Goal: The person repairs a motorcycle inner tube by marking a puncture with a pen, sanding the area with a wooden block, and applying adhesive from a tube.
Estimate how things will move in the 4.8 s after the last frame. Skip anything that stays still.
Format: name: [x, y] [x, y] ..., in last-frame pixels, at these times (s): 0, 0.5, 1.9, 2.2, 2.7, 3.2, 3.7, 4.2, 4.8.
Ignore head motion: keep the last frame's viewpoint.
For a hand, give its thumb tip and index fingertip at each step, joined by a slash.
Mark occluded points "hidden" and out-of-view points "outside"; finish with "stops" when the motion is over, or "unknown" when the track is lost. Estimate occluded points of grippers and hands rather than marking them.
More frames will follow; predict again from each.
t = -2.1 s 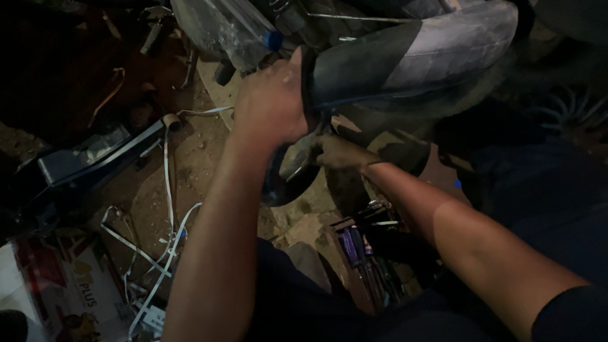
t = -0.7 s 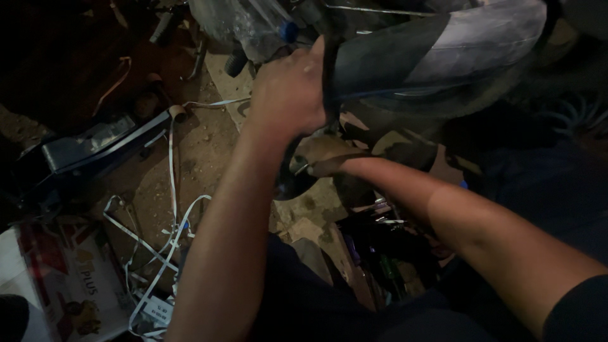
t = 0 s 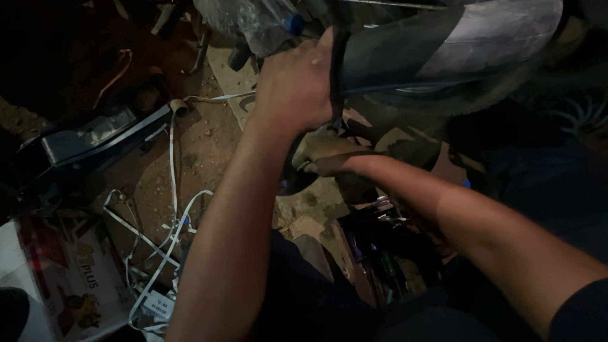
grey rubber inner tube: [394, 55] [394, 56] [367, 67] [410, 82] [489, 121] [488, 165] [519, 164] [575, 164] outside
left hand: [321, 80]/[327, 23] [320, 83]/[326, 25] [309, 113]/[302, 59] [347, 164]/[345, 117] [454, 214]/[433, 169] [351, 136]/[338, 144] [346, 132]/[337, 140] [333, 114]/[325, 121] [326, 85]/[318, 91]
right hand: [311, 166]/[297, 163] [315, 161]/[301, 162] [444, 106]/[433, 112] [579, 21]/[488, 42] [520, 37]/[503, 54] [526, 77]/[504, 81] [523, 86]/[520, 90] [580, 136]/[596, 127] outside

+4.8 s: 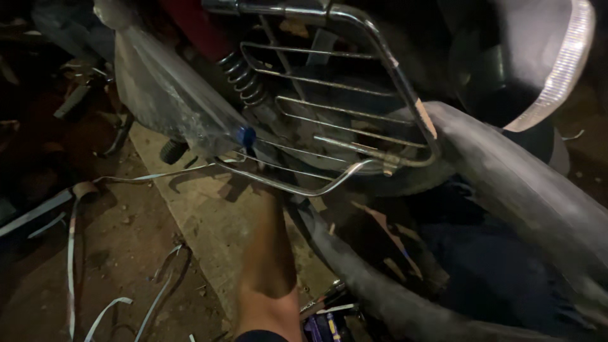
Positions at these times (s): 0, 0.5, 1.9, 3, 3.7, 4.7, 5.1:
grey rubber inner tube: [541, 214] [506, 260] [315, 267] outside outside [405, 315] [428, 289]
left hand: [277, 160]/[268, 165] [312, 174]/[303, 170] outside [293, 312]/[308, 305] outside outside outside
right hand: [538, 265]/[557, 241] [511, 313]/[531, 267] outside/[318, 315] outside outside [400, 185]/[404, 179] [428, 162]/[433, 161]

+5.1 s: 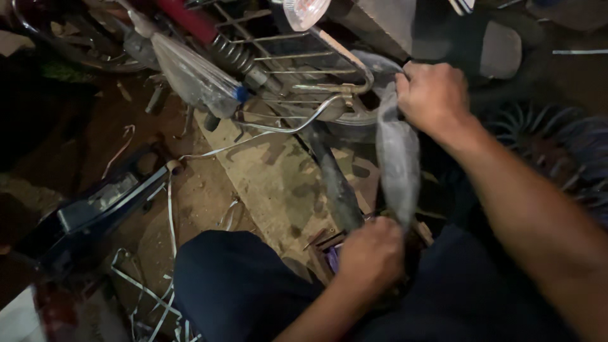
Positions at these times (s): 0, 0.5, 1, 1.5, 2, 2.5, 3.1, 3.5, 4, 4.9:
grey rubber inner tube: [399, 166] [434, 139] [418, 191] [392, 196] [383, 198] [374, 157] [374, 164] [369, 173] [366, 166] [380, 209]
left hand: [390, 237]/[388, 236] [401, 238]/[397, 228] [441, 291]/[431, 293] [368, 212]/[387, 224] [368, 210]/[390, 223] [371, 239]/[352, 226] [382, 225]/[383, 216] [378, 222]/[384, 215] [385, 234]/[390, 219] [359, 221]/[376, 218]
right hand: [396, 74]/[405, 76] [468, 36]/[477, 31] [417, 135]/[426, 126] [434, 140]/[434, 135] [407, 217]/[394, 194] [370, 177]/[363, 164] [371, 179]/[371, 160] [400, 194]/[371, 178] [424, 175]/[389, 155] [402, 250]/[386, 218]

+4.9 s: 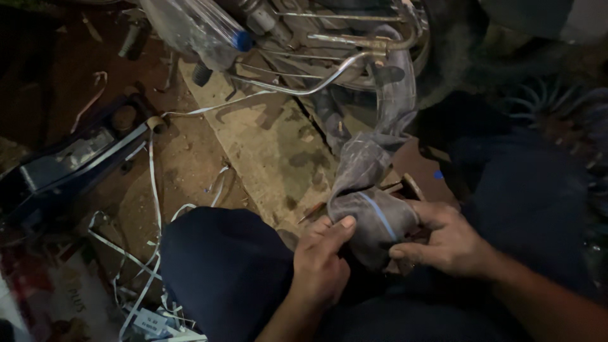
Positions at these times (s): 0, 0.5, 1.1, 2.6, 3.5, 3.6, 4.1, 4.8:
grey rubber inner tube: [371, 204] [346, 189] [286, 185] [383, 204] [362, 195] [345, 188] [332, 188] [355, 187]
wooden sanding block with reddish sandpaper: hidden hidden hidden [419, 143] [308, 160] [317, 135] [382, 163] [438, 166]
left hand: [346, 219]/[366, 215] [341, 219]/[349, 211] [282, 196]/[287, 181] [384, 252]/[396, 241] [375, 230]/[383, 211] [356, 220]/[363, 201] [343, 222]/[348, 183] [360, 213]/[362, 193]
right hand: [393, 250]/[377, 213] [393, 216]/[384, 195] [370, 245]/[362, 232] [413, 192]/[417, 142] [340, 166]/[318, 149] [352, 154]/[332, 129] [380, 203]/[362, 180] [407, 207]/[408, 181]

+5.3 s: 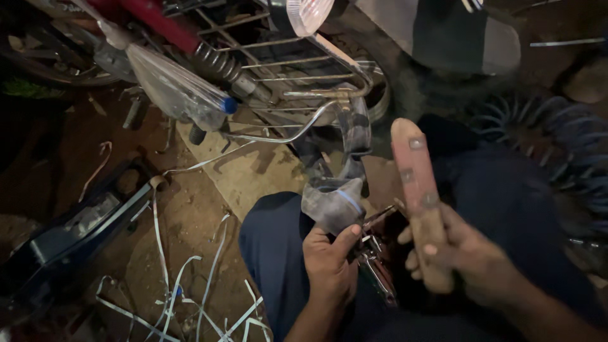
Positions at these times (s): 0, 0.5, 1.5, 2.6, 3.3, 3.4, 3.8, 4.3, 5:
grey rubber inner tube: [334, 201] [329, 192] [329, 200] [331, 197] [322, 207] [324, 208] [323, 213] [325, 216] [329, 213]
wooden sanding block with reddish sandpaper: [420, 201] [369, 203] [382, 221] [354, 182] [351, 147] [408, 179] [340, 152] [336, 160] [424, 196]
left hand: [357, 228]/[351, 209] [357, 227]/[363, 221] [360, 227]/[363, 223] [352, 228]/[357, 214] [341, 233]/[340, 215] [339, 235]/[340, 218] [343, 239]/[343, 222] [346, 241]/[348, 224] [350, 239]/[354, 226]
right hand: [427, 247]/[413, 210] [389, 251]/[400, 196] [409, 255]/[401, 204] [376, 232]/[383, 180] [376, 216]/[385, 168] [400, 238]/[408, 188] [372, 212]/[380, 166] [367, 223]/[371, 176] [406, 240]/[421, 188]

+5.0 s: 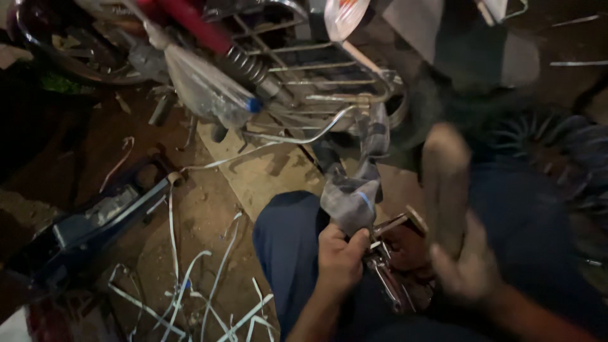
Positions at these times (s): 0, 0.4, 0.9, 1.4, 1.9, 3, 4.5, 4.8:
grey rubber inner tube: [350, 201] [353, 199] [363, 189] [365, 188] [366, 186] [357, 190] [369, 187] [364, 186]
wooden sanding block with reddish sandpaper: [447, 195] [395, 140] [438, 209] [452, 147] [434, 135] [429, 143] [399, 127] [397, 191]
left hand: [369, 228]/[373, 217] [371, 223]/[372, 204] [376, 213]/[378, 193] [376, 209]/[378, 195] [379, 206]/[381, 191] [371, 213]/[371, 198] [379, 209]/[382, 195] [382, 207]/[386, 201]
right hand: [424, 235]/[444, 187] [406, 201]/[418, 159] [438, 260]/[451, 214] [442, 215]/[458, 174] [430, 200]/[447, 166] [423, 211]/[432, 167] [411, 195]/[422, 157] [408, 230]/[415, 182]

